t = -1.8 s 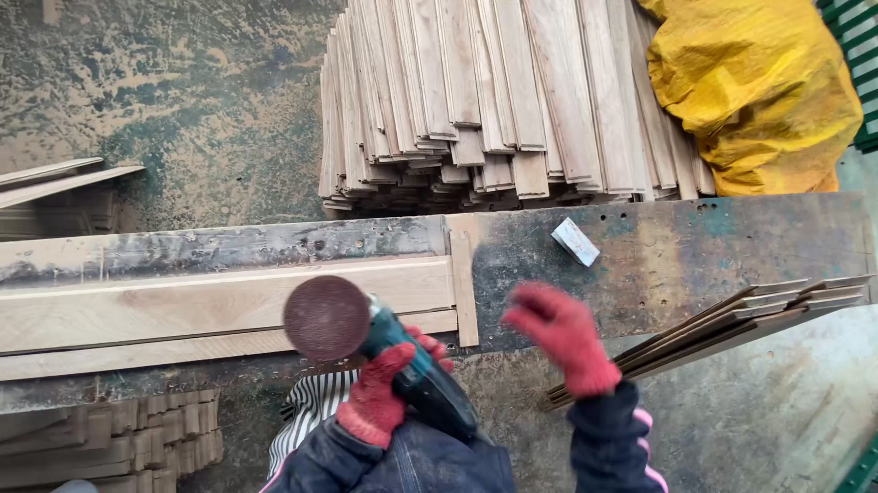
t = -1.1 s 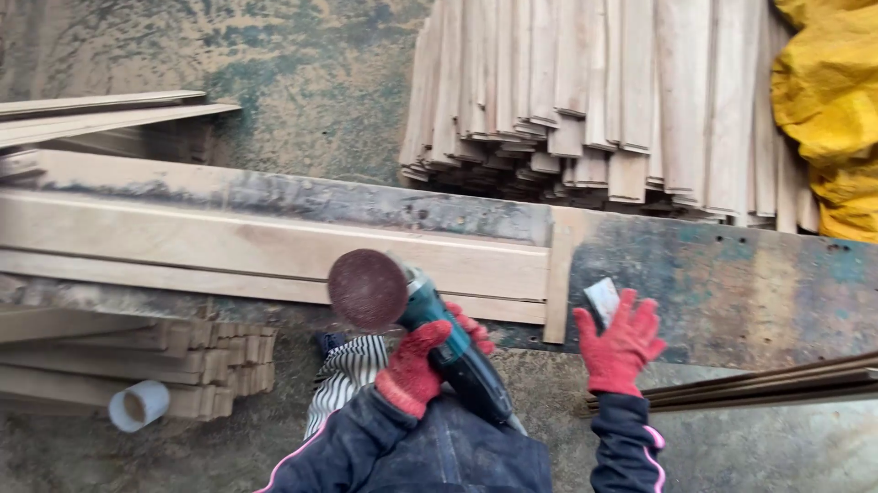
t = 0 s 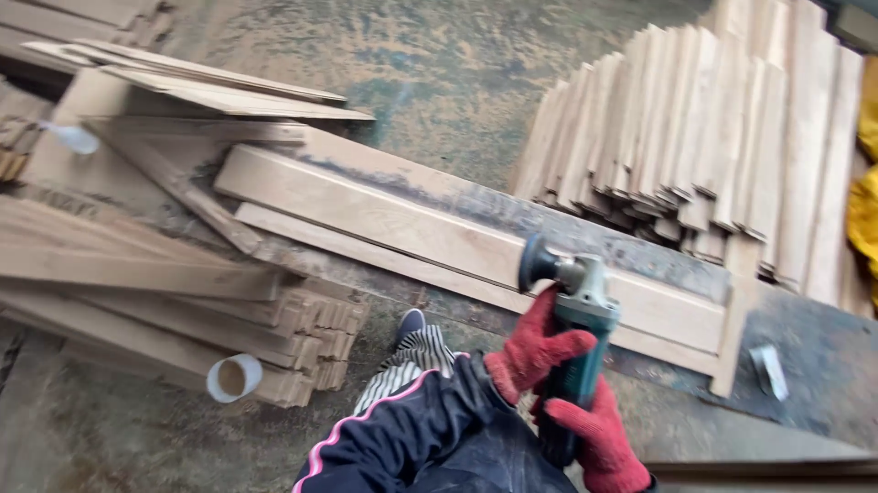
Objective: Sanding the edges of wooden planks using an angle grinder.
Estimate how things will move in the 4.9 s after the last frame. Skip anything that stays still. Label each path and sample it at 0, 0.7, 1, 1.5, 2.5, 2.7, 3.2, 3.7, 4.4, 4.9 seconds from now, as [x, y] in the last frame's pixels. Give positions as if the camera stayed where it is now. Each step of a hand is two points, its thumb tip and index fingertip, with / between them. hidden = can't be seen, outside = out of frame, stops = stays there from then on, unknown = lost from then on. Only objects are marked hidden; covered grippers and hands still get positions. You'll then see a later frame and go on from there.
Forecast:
teal angle grinder with sanding disc: [579, 336] [600, 367] [555, 339] [461, 279] [381, 251] [392, 262] [429, 269] [420, 255] [328, 206] [259, 191]
left hand: [585, 346]/[580, 286] [602, 374]/[606, 318] [544, 318]/[570, 292] [459, 306]/[474, 291] [385, 274]/[392, 265] [395, 292]/[402, 279] [429, 318]/[434, 296] [437, 301]/[436, 278] [350, 239]/[351, 231] [292, 217]/[294, 213]
right hand: [554, 410]/[558, 374] [552, 432]/[568, 394] [494, 400]/[551, 364] [425, 354]/[454, 324] [365, 330]/[386, 305] [373, 345]/[388, 326] [406, 344]/[423, 323] [374, 319]/[402, 312] [298, 268]/[327, 259] [229, 249]/[256, 238]

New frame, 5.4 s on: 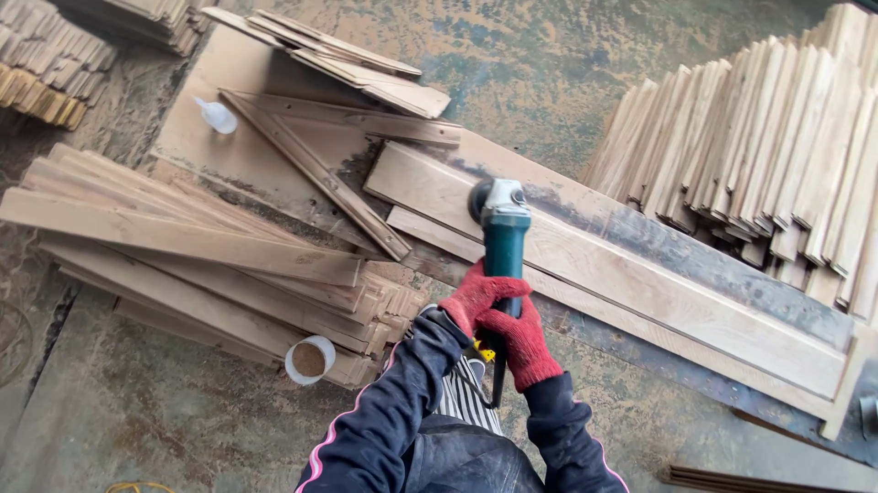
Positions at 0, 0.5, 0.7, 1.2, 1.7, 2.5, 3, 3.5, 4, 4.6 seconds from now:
teal angle grinder with sanding disc: [503, 242] [559, 280] [515, 257] [401, 203] [516, 260] [389, 220] [491, 264] [599, 309] [476, 229] [364, 192]
left hand: [528, 282]/[510, 262] [570, 330]/[561, 305] [529, 307]/[523, 287] [428, 237]/[412, 225] [526, 305]/[513, 284] [411, 256]/[395, 241] [505, 298]/[496, 283] [608, 346]/[600, 332] [494, 260]/[482, 252] [397, 219]/[389, 217]
right hand: [479, 314]/[499, 304] [528, 349]/[532, 332] [492, 335]/[501, 318] [383, 273]/[406, 260] [473, 327]/[493, 323] [356, 301]/[385, 280] [455, 343]/[477, 330] [553, 372]/[555, 356] [445, 308]/[466, 299] [348, 268]/[373, 247]

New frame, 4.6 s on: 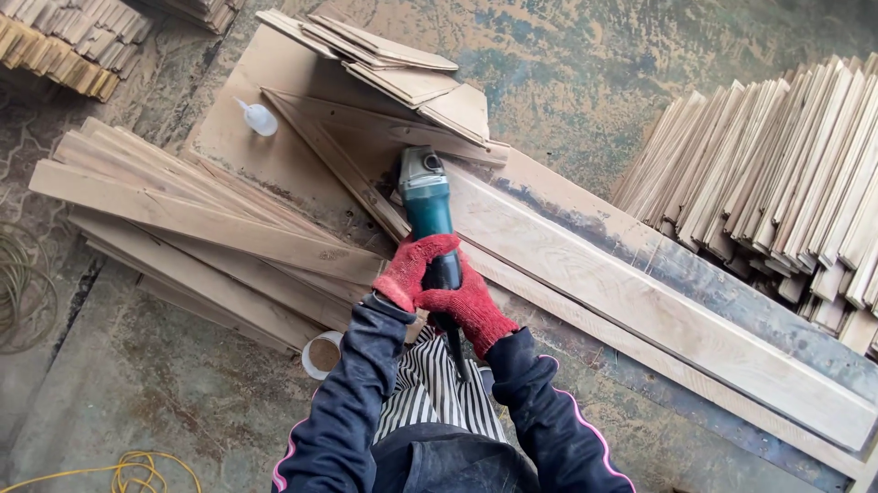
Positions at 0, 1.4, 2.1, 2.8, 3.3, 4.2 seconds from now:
teal angle grinder with sanding disc: [429, 211] [557, 304] [631, 342] [488, 230] [473, 228] [492, 233]
left hand: [457, 241]/[444, 234] [566, 328]/[552, 313] [644, 385]/[632, 364] [506, 256]/[494, 248] [492, 252]/[482, 247] [510, 255]/[498, 250]
right hand: [411, 295]/[434, 273] [528, 384]/[549, 368] [585, 409]/[585, 395] [466, 315]/[485, 302] [455, 314]/[475, 297] [476, 321]/[494, 306]

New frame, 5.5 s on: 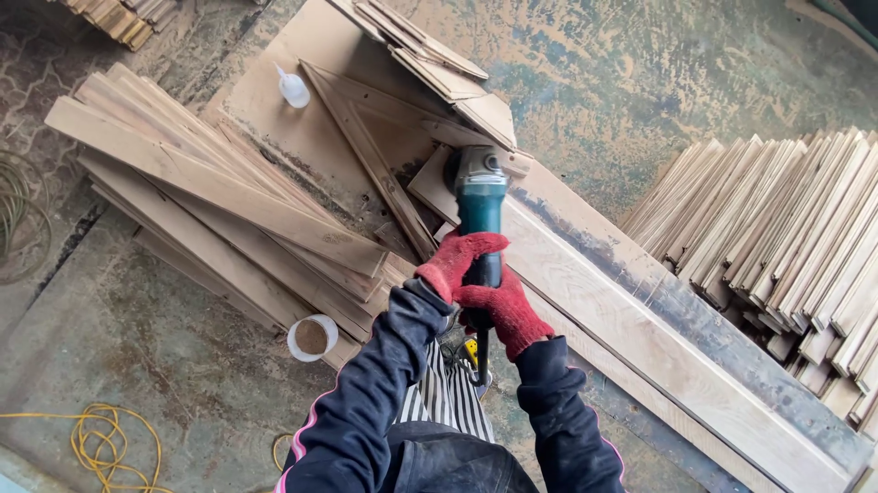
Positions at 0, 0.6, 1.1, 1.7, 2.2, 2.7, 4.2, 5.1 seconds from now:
teal angle grinder with sanding disc: [480, 210] [530, 272] [634, 378] [533, 282] [451, 200] [455, 206] [531, 315] [500, 286]
left hand: [496, 240]/[487, 233] [542, 303]/[533, 294] [645, 423]/[630, 400] [546, 314]/[532, 299] [468, 230]/[460, 223] [475, 235]/[465, 226] [543, 355]/[536, 337] [516, 316]/[505, 302]
right hand: [451, 294]/[469, 281] [495, 354]/[511, 340] [578, 435]/[577, 421] [492, 359]/[510, 351] [426, 287]/[443, 278] [432, 290]/[444, 283] [495, 389]/[498, 376] [461, 366]/[479, 355]

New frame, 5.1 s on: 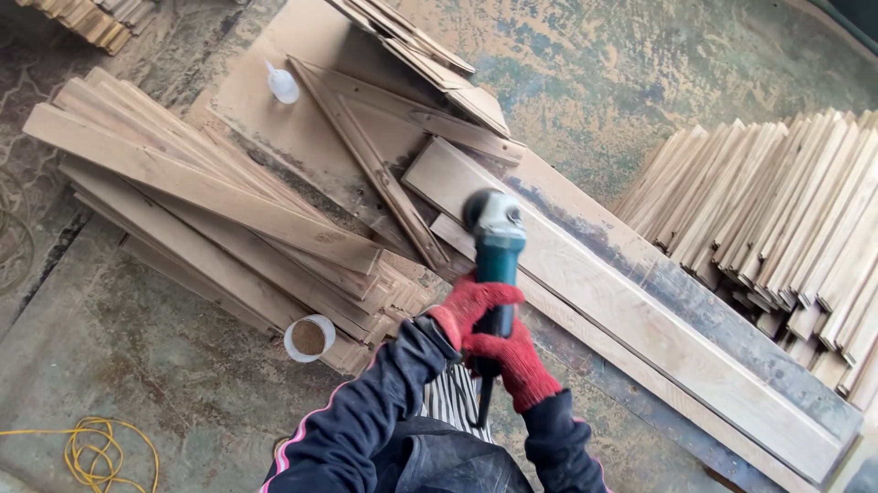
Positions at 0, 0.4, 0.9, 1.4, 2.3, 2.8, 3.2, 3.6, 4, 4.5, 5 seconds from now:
teal angle grinder with sanding disc: [495, 260] [622, 351] [547, 277] [513, 239] [474, 198] [461, 202] [466, 205] [455, 190] [540, 271] [620, 360] [540, 278]
left hand: [514, 289]/[501, 277] [630, 393]/[617, 373] [561, 316]/[553, 303] [530, 272]/[518, 262] [494, 224]/[485, 221] [484, 226]/[471, 223] [488, 233]/[476, 226] [477, 215]/[467, 213] [559, 306]/[551, 293] [636, 403]/[621, 382] [556, 314]/[548, 298]
right hand: [462, 341]/[479, 330] [564, 408]/[559, 398] [510, 353]/[512, 339] [475, 321]/[491, 311] [446, 282]/[462, 269] [442, 285]/[456, 278] [440, 284]/[454, 280] [439, 275]/[451, 269] [515, 350]/[513, 340] [578, 425]/[574, 417] [517, 357]/[517, 346]

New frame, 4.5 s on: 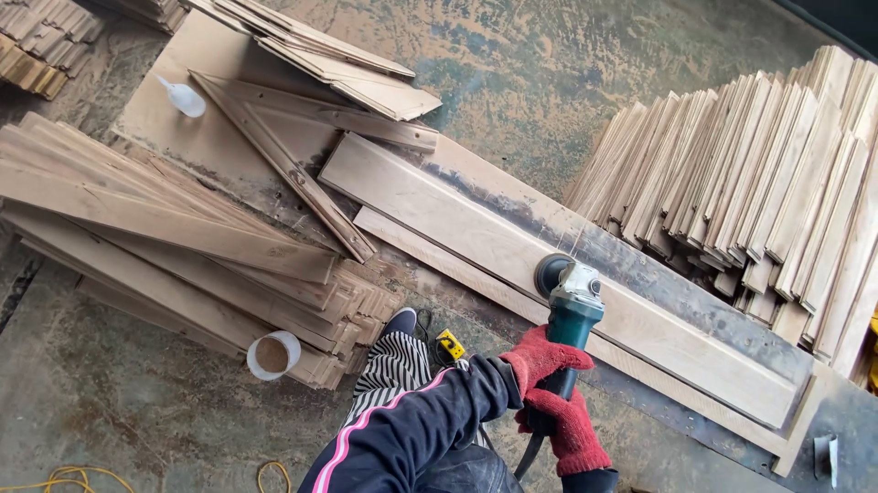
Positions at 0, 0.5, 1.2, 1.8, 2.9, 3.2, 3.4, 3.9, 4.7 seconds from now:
teal angle grinder with sanding disc: [568, 326] [478, 253] [378, 186] [407, 197] [443, 250] [355, 207] [369, 212] [465, 263] [390, 181]
left hand: [583, 364]/[572, 348] [494, 285]/[490, 273] [407, 211]/[402, 206] [428, 226]/[426, 218] [461, 281]/[455, 268] [385, 228]/[378, 222] [394, 234]/[390, 230] [476, 294]/[472, 280] [419, 204]/[412, 199]
right hand: [534, 395]/[533, 389] [462, 333]/[465, 323] [364, 269]/[383, 262] [397, 279]/[406, 268] [430, 331]/[437, 319] [343, 293]/[363, 284] [357, 302]/[376, 290] [452, 348]/[455, 340] [374, 264]/[391, 261]

